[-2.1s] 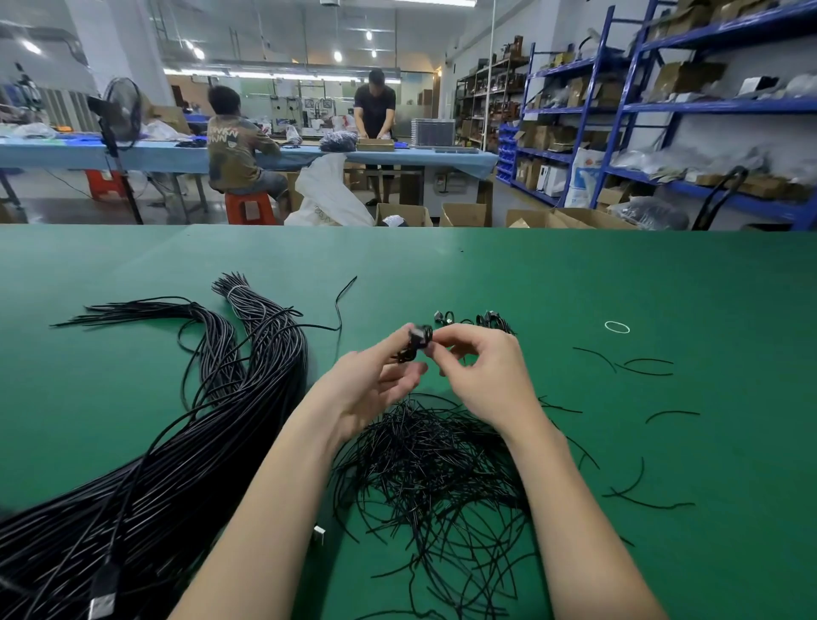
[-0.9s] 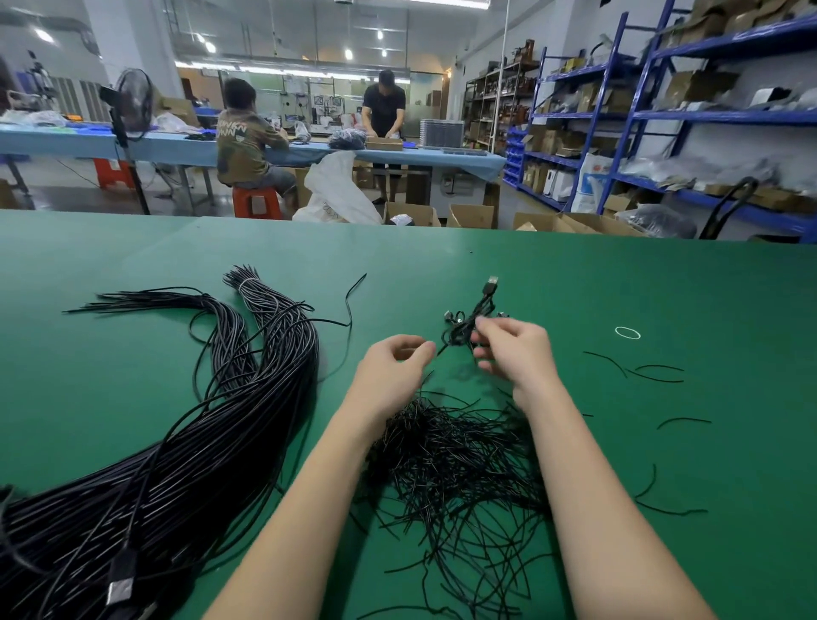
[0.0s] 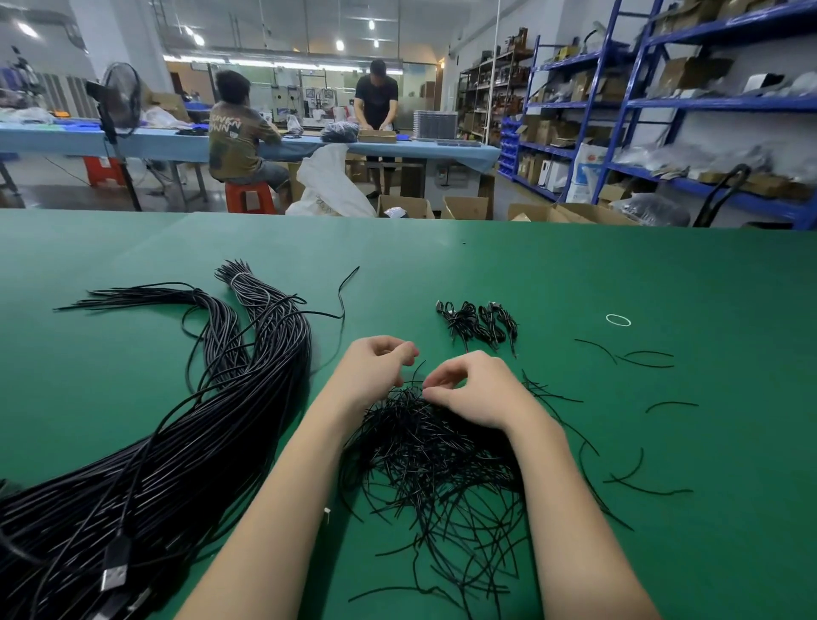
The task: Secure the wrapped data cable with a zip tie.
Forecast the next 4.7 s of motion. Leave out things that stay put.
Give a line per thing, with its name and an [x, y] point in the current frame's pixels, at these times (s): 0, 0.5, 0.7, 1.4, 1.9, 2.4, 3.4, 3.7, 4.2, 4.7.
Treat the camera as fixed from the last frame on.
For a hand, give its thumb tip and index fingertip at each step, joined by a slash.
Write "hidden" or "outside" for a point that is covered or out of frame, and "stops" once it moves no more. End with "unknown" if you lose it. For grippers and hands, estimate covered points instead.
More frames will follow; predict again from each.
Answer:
black USB data cable: hidden hidden hidden [309, 356] [448, 304] [421, 326] [397, 366] [410, 362] [385, 335] [404, 361]
left hand: [413, 346]/[418, 354] [356, 336]/[316, 328] [354, 337]/[319, 336] [386, 300]/[387, 331] [434, 301]/[432, 298] [338, 303]/[375, 308] [407, 282]/[462, 320] [430, 311]/[470, 341] [374, 275]/[433, 287] [413, 317]/[446, 353]
right hand: [423, 392]/[424, 393] [415, 380]/[416, 389] [410, 376]/[408, 379] [356, 383]/[356, 379] [462, 296]/[449, 290] [518, 332]/[506, 340] [413, 372]/[455, 409] [418, 278]/[439, 301] [398, 364]/[434, 408] [444, 302]/[449, 306]

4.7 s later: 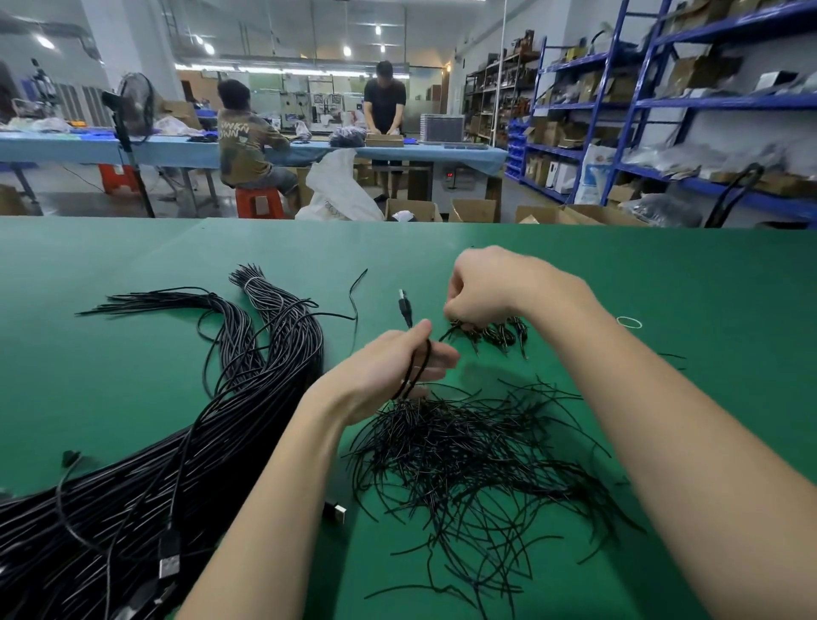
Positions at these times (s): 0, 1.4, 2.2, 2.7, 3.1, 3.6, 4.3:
black USB data cable: [416, 364] [428, 352] [428, 345] [430, 355] stops
left hand: [425, 320]/[458, 356] [432, 311]/[465, 334] [420, 303]/[459, 324] [460, 338]/[471, 336] [473, 355]/[480, 341] [469, 359]/[482, 357] [462, 338]/[474, 330]
right hand: [455, 306]/[460, 309] [461, 334]/[457, 328] [452, 340]/[455, 337] [451, 335]/[444, 328] [475, 341]/[478, 329] [489, 323]/[473, 322] [465, 359]/[469, 350]

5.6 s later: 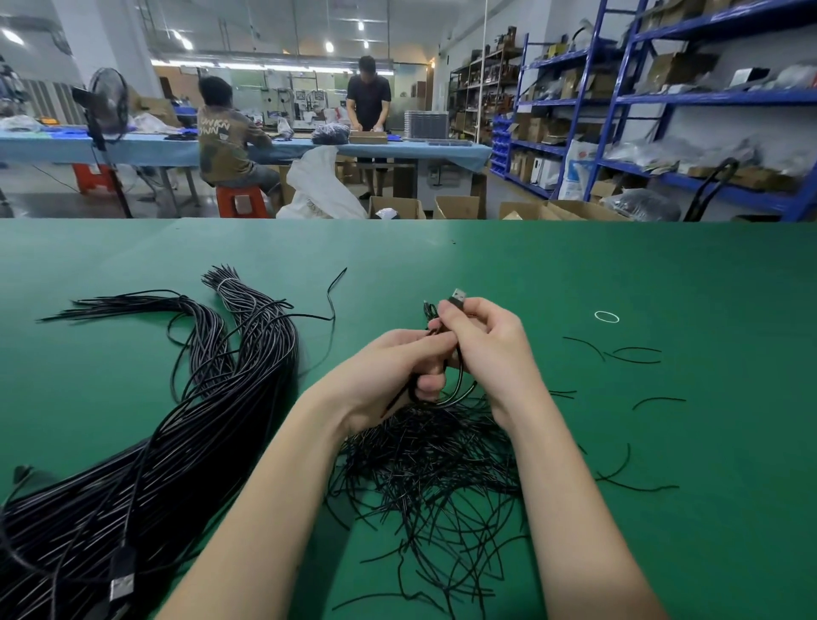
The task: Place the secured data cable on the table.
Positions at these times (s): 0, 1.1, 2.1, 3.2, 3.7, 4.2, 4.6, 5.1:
black USB data cable: [443, 371] [441, 347] [410, 345] [418, 337] [432, 322] [446, 324] stops
left hand: [455, 337]/[456, 353] [450, 356]/[451, 370] [410, 340]/[407, 340] [419, 330]/[415, 335] [426, 324]/[432, 327] [432, 320]/[445, 330] [423, 318]/[432, 320] [438, 321]/[447, 324]
right hand: [440, 304]/[438, 321] [420, 325]/[432, 358] [448, 428]/[448, 423] [437, 341]/[429, 327] [433, 327]/[435, 325] [440, 339]/[460, 335] [433, 346]/[436, 344] [452, 338]/[442, 330]

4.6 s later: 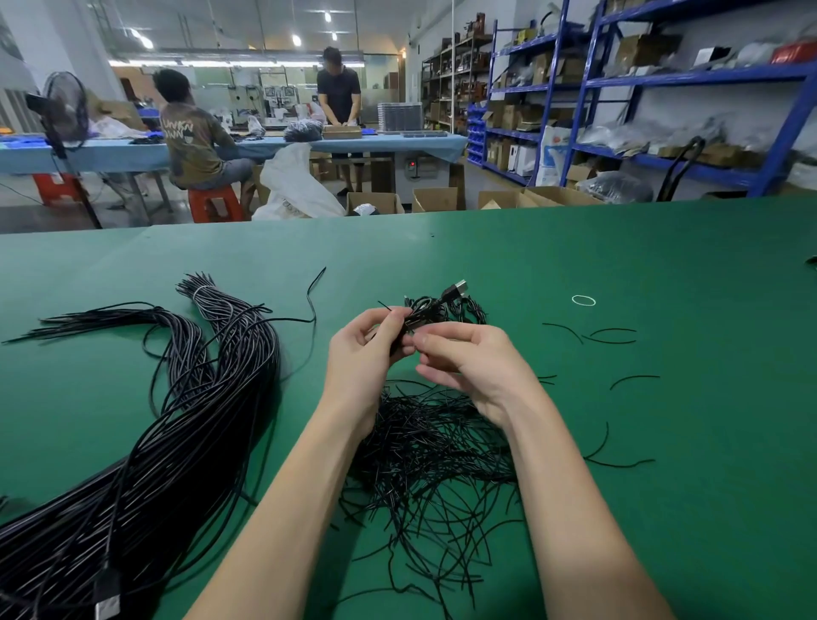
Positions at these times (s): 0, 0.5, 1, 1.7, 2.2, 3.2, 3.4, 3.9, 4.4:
black USB data cable: [419, 320] [423, 320] [445, 390] [408, 359] [411, 346] [418, 322] [413, 320] [417, 325] [414, 312]
thin black tie: [412, 332] [425, 327] [430, 373] [411, 339] [416, 336] [414, 326] [412, 324] [418, 327] [419, 313]
left hand: [401, 315]/[410, 317] [415, 317]/[425, 319] [436, 388]/[436, 387] [417, 350]/[415, 346] [417, 343]/[428, 346] [408, 324]/[414, 322] [413, 331]/[410, 321] [418, 338]/[417, 323] [419, 324]/[421, 309]
right hand: [412, 342]/[415, 340] [430, 333]/[421, 326] [426, 372]/[435, 364] [421, 336]/[420, 342] [429, 333]/[438, 333] [417, 323]/[415, 324] [419, 324]/[414, 323] [423, 327]/[422, 321] [425, 311]/[422, 313]

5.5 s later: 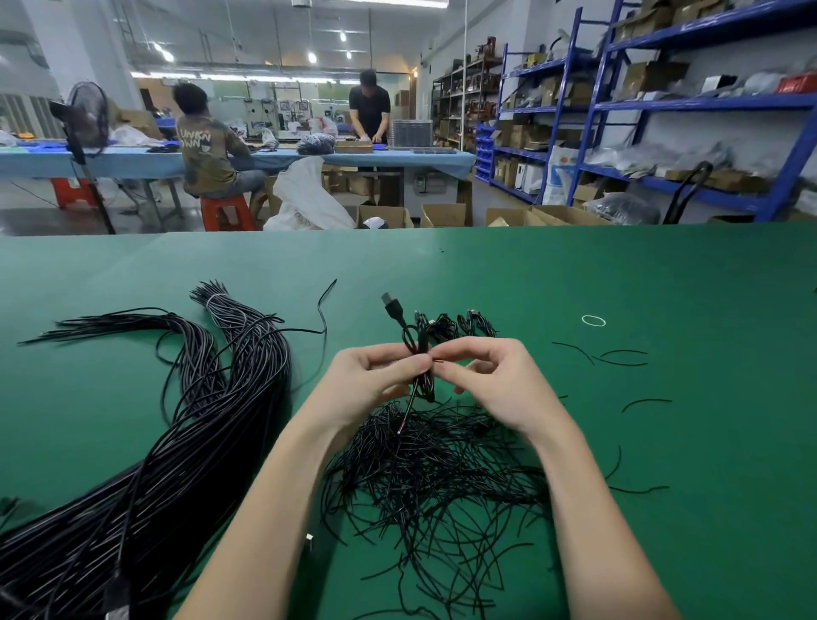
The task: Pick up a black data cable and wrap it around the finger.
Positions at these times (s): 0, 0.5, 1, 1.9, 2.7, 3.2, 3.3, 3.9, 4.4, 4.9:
black USB data cable: [423, 358] [417, 360] [404, 367] [407, 363] [404, 364] [405, 365] [408, 356] [400, 350] [416, 343] [411, 339]
thin black tie: [430, 360] [425, 367] [413, 366] [413, 360] [413, 368] [412, 361] [416, 353] [407, 349] [421, 344] hidden
left hand: [432, 362]/[433, 354] [432, 372]/[433, 362] [410, 369]/[422, 370] [413, 364]/[427, 360] [411, 363]/[418, 361] [412, 363]/[422, 366] [417, 358]/[428, 356] [409, 355]/[411, 349] [384, 341]/[391, 338] [374, 356]/[383, 353]
right hand: [432, 362]/[430, 352] [424, 360]/[422, 368] [418, 368]/[415, 362] [416, 356]/[418, 357] [416, 371]/[412, 382] [416, 361]/[419, 363] [418, 354]/[422, 359] [411, 352]/[409, 367] [418, 349]/[421, 343] [418, 332]/[415, 336]

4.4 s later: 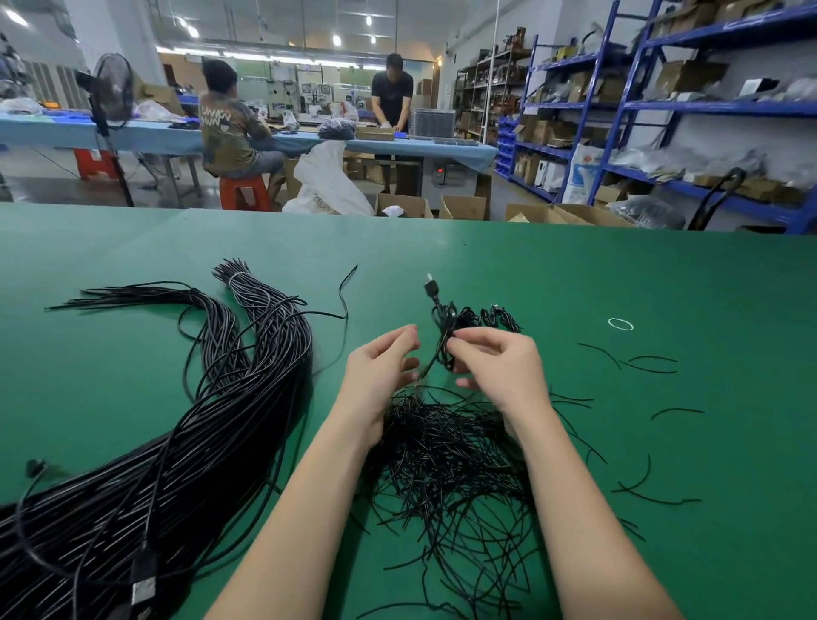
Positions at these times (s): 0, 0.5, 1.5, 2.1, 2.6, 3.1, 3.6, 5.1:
black USB data cable: hidden hidden hidden [296, 364] [314, 298] [473, 223] [404, 359] [444, 385]
left hand: [412, 330]/[419, 328] [401, 345]/[409, 343] [359, 348]/[378, 340] unknown
right hand: [446, 341]/[449, 335] [443, 324]/[439, 328] [322, 346]/[305, 344] [304, 351]/[296, 355] [331, 294]/[322, 293] [523, 212]/[508, 200] [433, 397]/[430, 356] [463, 324]/[466, 356]

